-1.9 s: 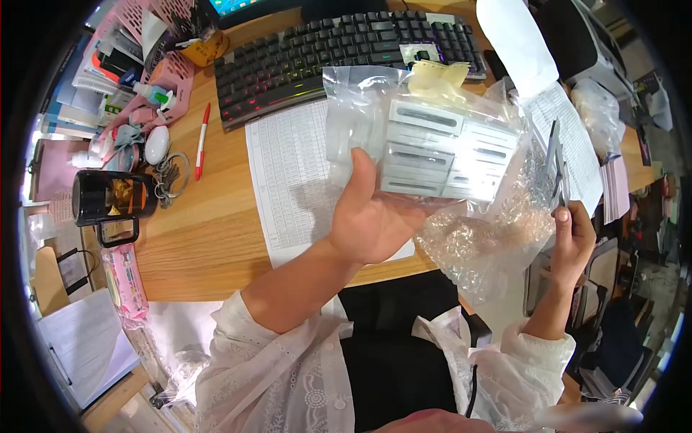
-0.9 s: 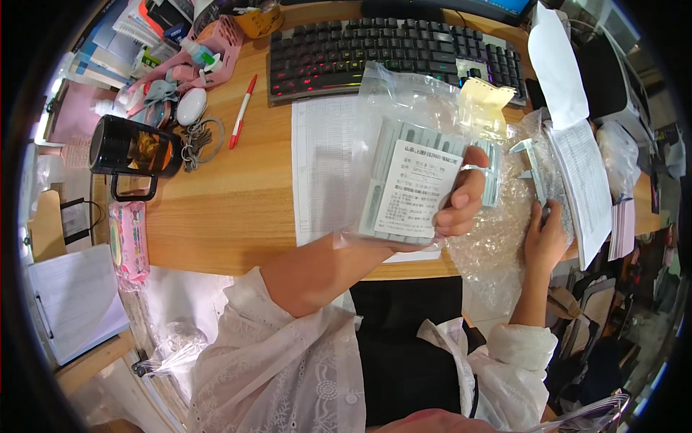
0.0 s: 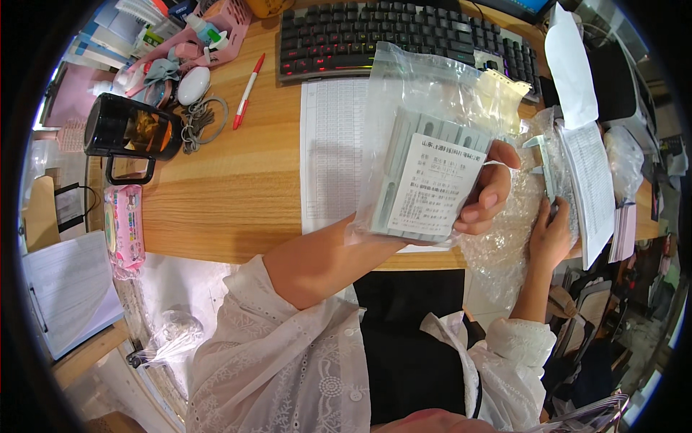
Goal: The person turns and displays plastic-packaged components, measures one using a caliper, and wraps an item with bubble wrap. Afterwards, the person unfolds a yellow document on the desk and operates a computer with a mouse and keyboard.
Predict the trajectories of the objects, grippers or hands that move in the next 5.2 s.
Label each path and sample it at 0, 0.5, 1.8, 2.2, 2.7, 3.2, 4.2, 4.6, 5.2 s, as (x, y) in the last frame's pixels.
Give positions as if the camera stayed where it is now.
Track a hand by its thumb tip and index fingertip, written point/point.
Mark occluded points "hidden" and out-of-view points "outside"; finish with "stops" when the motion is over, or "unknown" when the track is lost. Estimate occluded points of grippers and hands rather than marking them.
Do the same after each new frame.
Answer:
clear bag of gray slotted components: (429, 173) (429, 173) (428, 173) (428, 174) (428, 174) (428, 172) (371, 99) (400, 74) (375, 210)
clear bag of gray slotted components: hidden hidden hidden hidden hidden hidden (503, 172) (535, 168) (559, 247)
metal caliper: (548, 174) (548, 175) (549, 174) (550, 174) (549, 174) (548, 173) (549, 194) stops
left hand: (420, 130)/(515, 162) (413, 126)/(512, 160) (420, 131)/(517, 156) (429, 134)/(517, 154) (429, 134)/(517, 157) (424, 131)/(517, 157) (361, 62)/(383, 60) (359, 48)/(375, 42) (346, 182)/(364, 157)

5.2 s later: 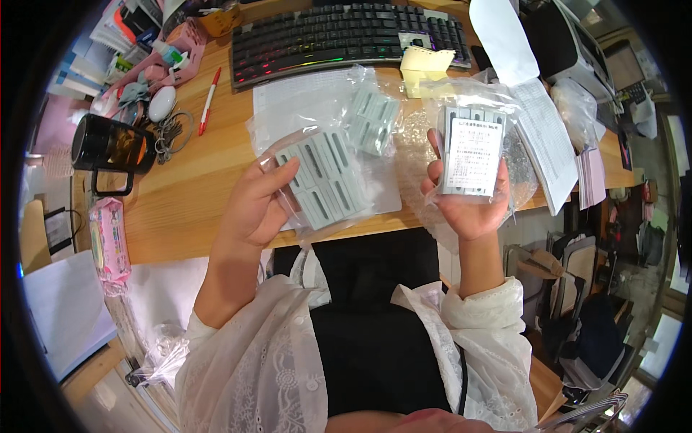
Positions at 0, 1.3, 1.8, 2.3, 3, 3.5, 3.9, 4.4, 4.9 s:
clear bag of gray slotted components: (321, 179) (332, 223) (288, 253) (317, 252) (315, 258) (314, 253) (317, 250) (307, 243) (276, 159)
clear bag of gray slotted components: (471, 152) (444, 198) (426, 228) (416, 238) (426, 223) (425, 221) (428, 221) (434, 204) (424, 173)
left hand: (290, 156)/(306, 136) (267, 165)/(329, 148) (233, 213)/(293, 163) (285, 225)/(303, 179) (262, 227)/(311, 184) (246, 197)/(305, 193) (246, 196)/(305, 183) (257, 200)/(302, 171) (258, 126)/(272, 107)
right hand: (511, 160)/(462, 124) (468, 199)/(447, 165) (458, 224)/(437, 191) (458, 227)/(424, 198) (467, 211)/(431, 185) (468, 209)/(431, 184) (475, 208)/(436, 186) (476, 198)/(443, 173) (453, 168)/(441, 142)

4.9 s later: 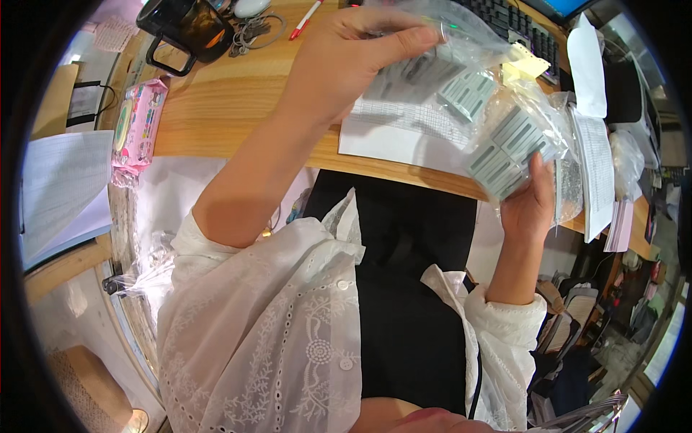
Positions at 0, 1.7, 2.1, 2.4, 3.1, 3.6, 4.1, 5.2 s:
clear bag of gray slotted components: (416, 67) (383, 88) (265, 60) (255, 61) (266, 75) (275, 73) (282, 66) (281, 109)
clear bag of gray slotted components: (509, 152) (475, 133) (471, 139) (445, 111) hidden hidden hidden hidden
left hand: (419, 29)/(432, 23) (375, 70)/(385, 52) (238, 39)/(255, 30) (227, 35)/(237, 25) (215, 22)/(239, 8) (228, 67)/(254, 50) (220, 52)/(254, 34) (265, 97)/(272, 69)
right hand: (539, 156)/(529, 131) (471, 150)/(480, 127) (475, 153)/(482, 127) (443, 93)/(449, 74) (298, 111)/(295, 102) (321, 87)/(309, 88) (314, 83)/(312, 70) (300, 66)/(301, 50)

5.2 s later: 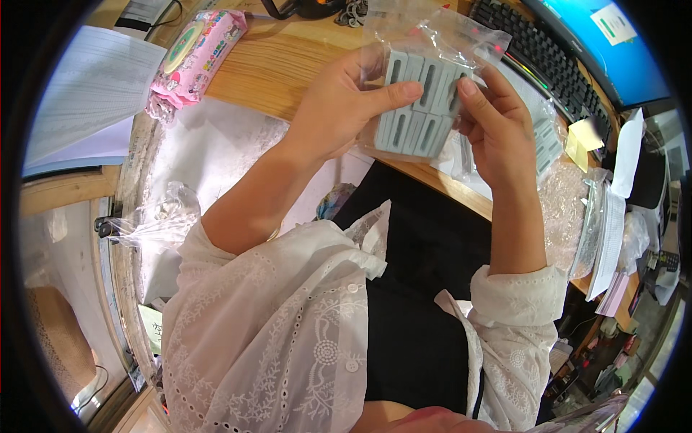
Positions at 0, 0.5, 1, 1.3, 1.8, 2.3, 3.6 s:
clear bag of gray slotted components: (419, 105) (429, 172) (472, 187) (470, 190) (473, 199) (444, 190) (447, 182)
left hand: (415, 86)/(421, 61) (400, 102)/(431, 105) (423, 147)/(449, 143) (426, 146)/(452, 142) (403, 124)/(469, 139) (393, 120)/(473, 144) (385, 166)/(476, 152)
right hand: (467, 78)/(454, 58) (466, 200)/(449, 169) (534, 183)/(508, 152) (534, 185)/(503, 160) (530, 194)/(514, 182) (501, 242)/(520, 202) (463, 257)/(471, 224)

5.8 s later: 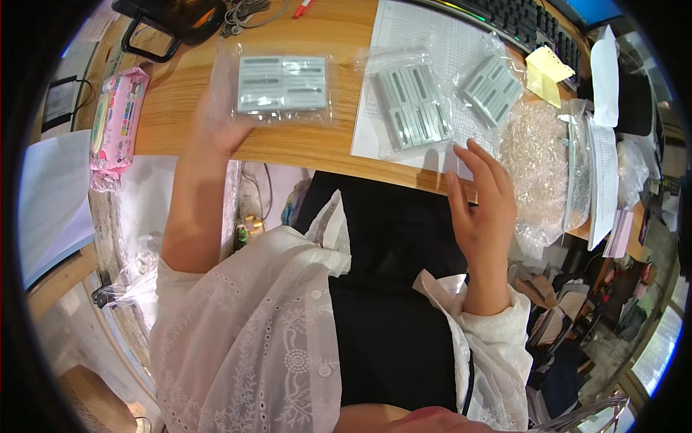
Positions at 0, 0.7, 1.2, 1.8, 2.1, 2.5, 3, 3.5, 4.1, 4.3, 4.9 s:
clear bag of gray slotted components: (281, 86) (276, 57) stops
clear bag of gray slotted components: (414, 104) (414, 101) (438, 141) outside outside (420, 1) (430, 7) outside (430, 4) (440, 12) (453, 15)
clear bag of gray slotted components: (491, 90) (491, 90) (491, 90) (491, 90) (491, 90) (488, 99) (430, 86) (436, 99) (445, 122) (444, 132) (431, 128)
left hand: (261, 93)/(243, 54) (218, 97)/(239, 80) (306, 71)/(395, 87) outside outside outside outside outside outside outside outside
right hand: (454, 175)/(465, 151) (410, 147)/(456, 92) (462, 195)/(505, 142) (525, 110)/(538, 89) (502, 98)/(525, 64) (511, 82)/(521, 73) (486, 84)/(483, 83) (500, 112)/(502, 104) (507, 128)/(493, 105) (503, 134)/(487, 112) (492, 130)/(477, 111)

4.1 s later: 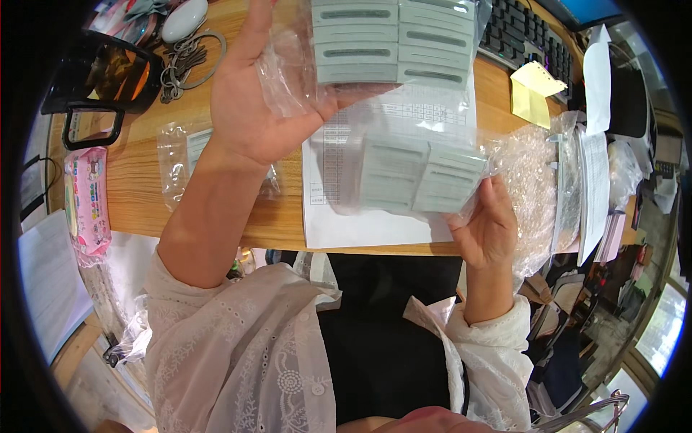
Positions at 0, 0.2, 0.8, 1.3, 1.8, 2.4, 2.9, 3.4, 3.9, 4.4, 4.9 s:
clear bag of gray slotted components: (394, 38) (407, 46) (423, 53) (420, 53) (435, 101) (474, 166) (460, 140) (448, 146) (425, 142) (462, 139) (415, 163)
clear bag of gray slotted components: (419, 176) (419, 188) (405, 180) (403, 175) (369, 184) (369, 184) (369, 184) (369, 184) (369, 184) (369, 184) hidden
left hand: outside outside outside outside/(407, 14) (359, 126)/(427, 106) (343, 68)/(373, 37) (401, 135)/(412, 68) (399, 127)/(404, 55) (406, 138)/(407, 66) (339, 43)/(410, 62) (295, 44)/(442, 108)
right hand: (490, 179)/(475, 147) (485, 186)/(468, 158) (472, 181)/(456, 155) (475, 188)/(470, 154) (557, 183)/(462, 144) (512, 204)/(480, 134) (496, 192)/(478, 128) (468, 192)/(454, 137) (436, 194)/(434, 138) (463, 202)/(478, 147) (475, 172)/(493, 144)

